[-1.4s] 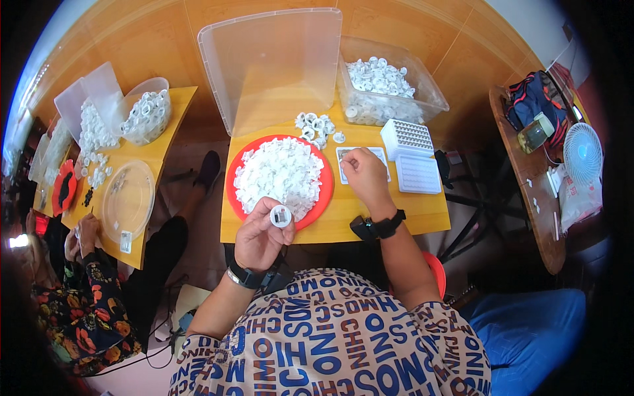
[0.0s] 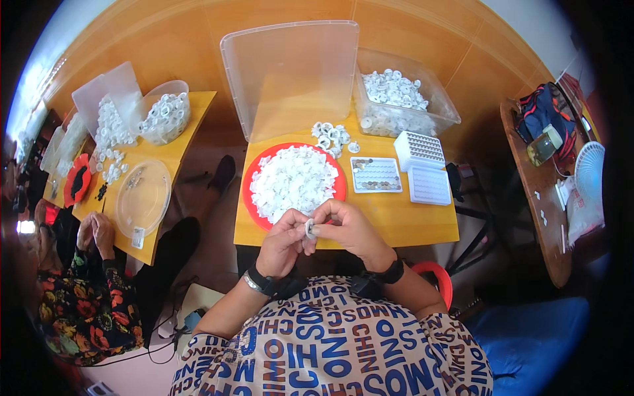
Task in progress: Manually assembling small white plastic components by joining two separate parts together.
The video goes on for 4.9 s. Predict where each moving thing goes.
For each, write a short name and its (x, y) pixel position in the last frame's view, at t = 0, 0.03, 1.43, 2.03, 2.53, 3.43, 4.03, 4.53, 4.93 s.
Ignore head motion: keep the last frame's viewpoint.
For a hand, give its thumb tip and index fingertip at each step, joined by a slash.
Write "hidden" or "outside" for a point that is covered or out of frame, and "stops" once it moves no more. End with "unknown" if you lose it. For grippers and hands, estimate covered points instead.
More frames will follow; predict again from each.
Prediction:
round white plastic light housing: (310, 230) (309, 230) (221, 205) (291, 223) (290, 219) (314, 217) stops
left hand: (299, 224)/(305, 223) (299, 224)/(305, 223) (209, 207)/(215, 199) (278, 221)/(287, 217) (276, 215)/(284, 210) (303, 213)/(311, 209) (304, 215)/(311, 215) stops
right hand: (312, 227)/(316, 223) (312, 226)/(316, 223) (380, 171)/(379, 169) (363, 165)/(362, 165) (365, 168)/(363, 165) (329, 215)/(331, 212) (326, 221)/(328, 219) (323, 216)/(329, 211) (327, 218)/(329, 213)

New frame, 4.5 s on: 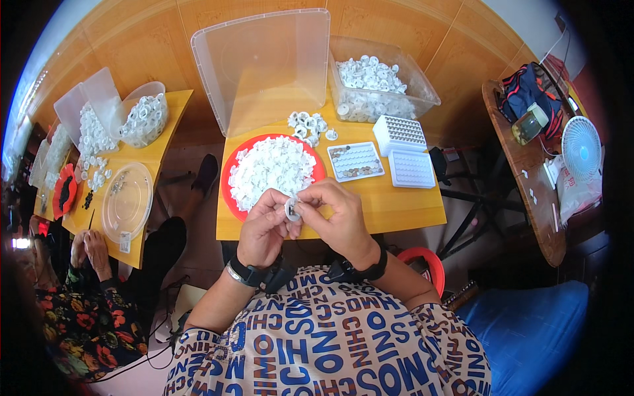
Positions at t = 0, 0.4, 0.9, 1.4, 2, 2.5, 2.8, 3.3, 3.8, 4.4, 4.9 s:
right hand: (301, 205)/(306, 200) (305, 207)/(306, 202) (305, 210)/(307, 208) (304, 213)/(303, 210) (299, 209)/(302, 208) (298, 210)/(303, 208) (298, 211)/(303, 209) (299, 210)/(301, 207) (298, 211)/(299, 208) (296, 209)/(300, 207) (292, 208)/(294, 203)

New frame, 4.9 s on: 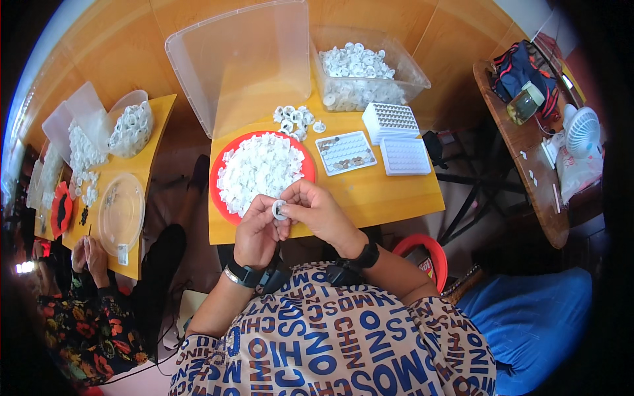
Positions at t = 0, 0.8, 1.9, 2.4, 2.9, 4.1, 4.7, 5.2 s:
round white plastic light housing: (279, 210) (269, 203) (259, 200) (256, 203) (262, 209) stops
small white plastic cover: hidden hidden hidden (294, 167) (277, 207) (282, 196) (280, 199) (283, 196)
left hand: (269, 206)/(275, 205) (258, 200)/(264, 201) (245, 198)/(253, 195) (242, 203)/(253, 198) (248, 206)/(260, 203) (251, 208)/(263, 205) stops
right hand: (281, 207)/(283, 201) (292, 189)/(289, 185) (305, 157)/(306, 151) (295, 167)/(296, 162) (281, 208)/(279, 204) (287, 196)/(281, 189) (286, 205)/(277, 192) (289, 195)/(287, 191)

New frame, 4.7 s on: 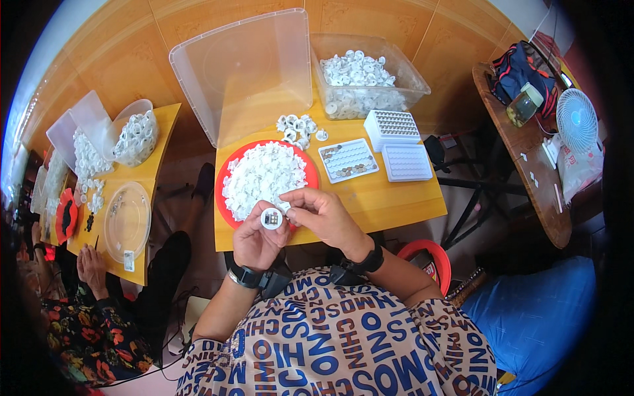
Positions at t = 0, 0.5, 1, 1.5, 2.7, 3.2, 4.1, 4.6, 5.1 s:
round white plastic light housing: (271, 219) (271, 218) (273, 218) (275, 221) (276, 217) (280, 218) (287, 215) stops
left hand: (259, 217)/(270, 215) (259, 215)/(269, 215) (262, 216)/(273, 214) (262, 218)/(274, 216) (262, 214)/(274, 210) (266, 215)/(277, 211) (276, 212)/(286, 204) (281, 216)/(287, 204) (284, 217)/(289, 207)
right hand: (290, 212)/(281, 200) (293, 203)/(292, 199) (291, 207)/(286, 203) (291, 203)/(284, 199) (299, 199)/(296, 195) (291, 216)/(289, 212) (291, 214)/(295, 207) stops

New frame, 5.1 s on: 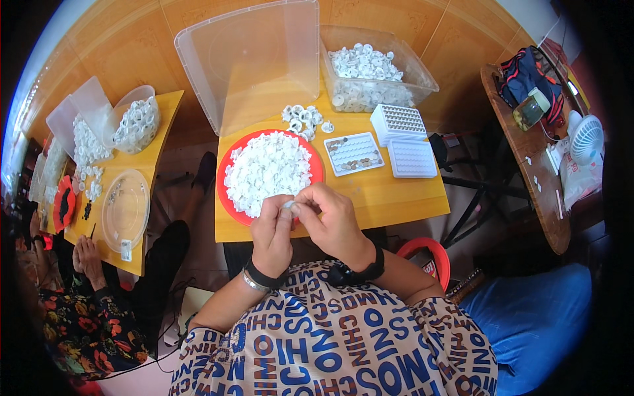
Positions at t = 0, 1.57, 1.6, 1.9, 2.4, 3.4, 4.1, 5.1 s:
left hand: (287, 209)/(293, 200) (291, 208)/(300, 194) (291, 208)/(299, 194) (290, 206)/(298, 198) (294, 211)/(295, 197) (290, 211)/(291, 203) (289, 207)/(296, 201) (265, 202)/(274, 196)
right hand: (297, 206)/(302, 202) (302, 193)/(303, 198) (302, 194)/(303, 198) (303, 197)/(303, 196) (305, 205)/(302, 199) (301, 215)/(299, 205) (301, 215)/(299, 195) (343, 105)/(344, 105)

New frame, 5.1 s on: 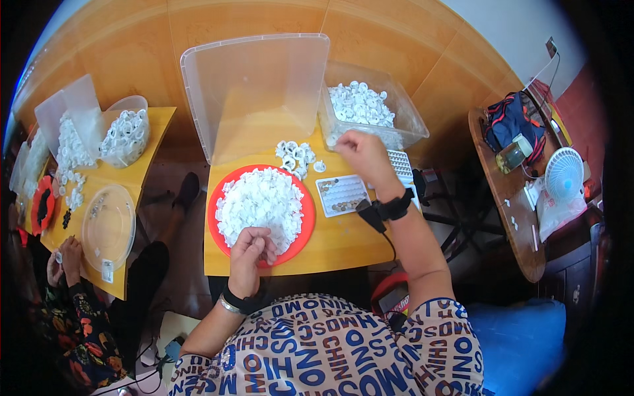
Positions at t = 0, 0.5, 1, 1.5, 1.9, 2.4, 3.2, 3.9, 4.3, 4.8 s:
round white plastic light housing: (320, 166) (320, 166) (318, 163) (287, 245) (287, 252) stops
left hand: (259, 239)/(267, 233) (263, 239)/(271, 235) (262, 239)/(270, 233) (271, 244)/(291, 241) (272, 251)/(286, 238) (285, 257)/(281, 237) (273, 254)/(280, 243) (268, 247)/(283, 240) stops
right hand: (340, 148)/(341, 147) (322, 164)/(327, 162) (320, 169)/(327, 163) (292, 253)/(297, 241) (292, 259)/(298, 245) (290, 260)/(297, 244) (290, 265)/(294, 245) (290, 267)/(289, 246) (288, 269)/(287, 246) (289, 266)/(284, 243)

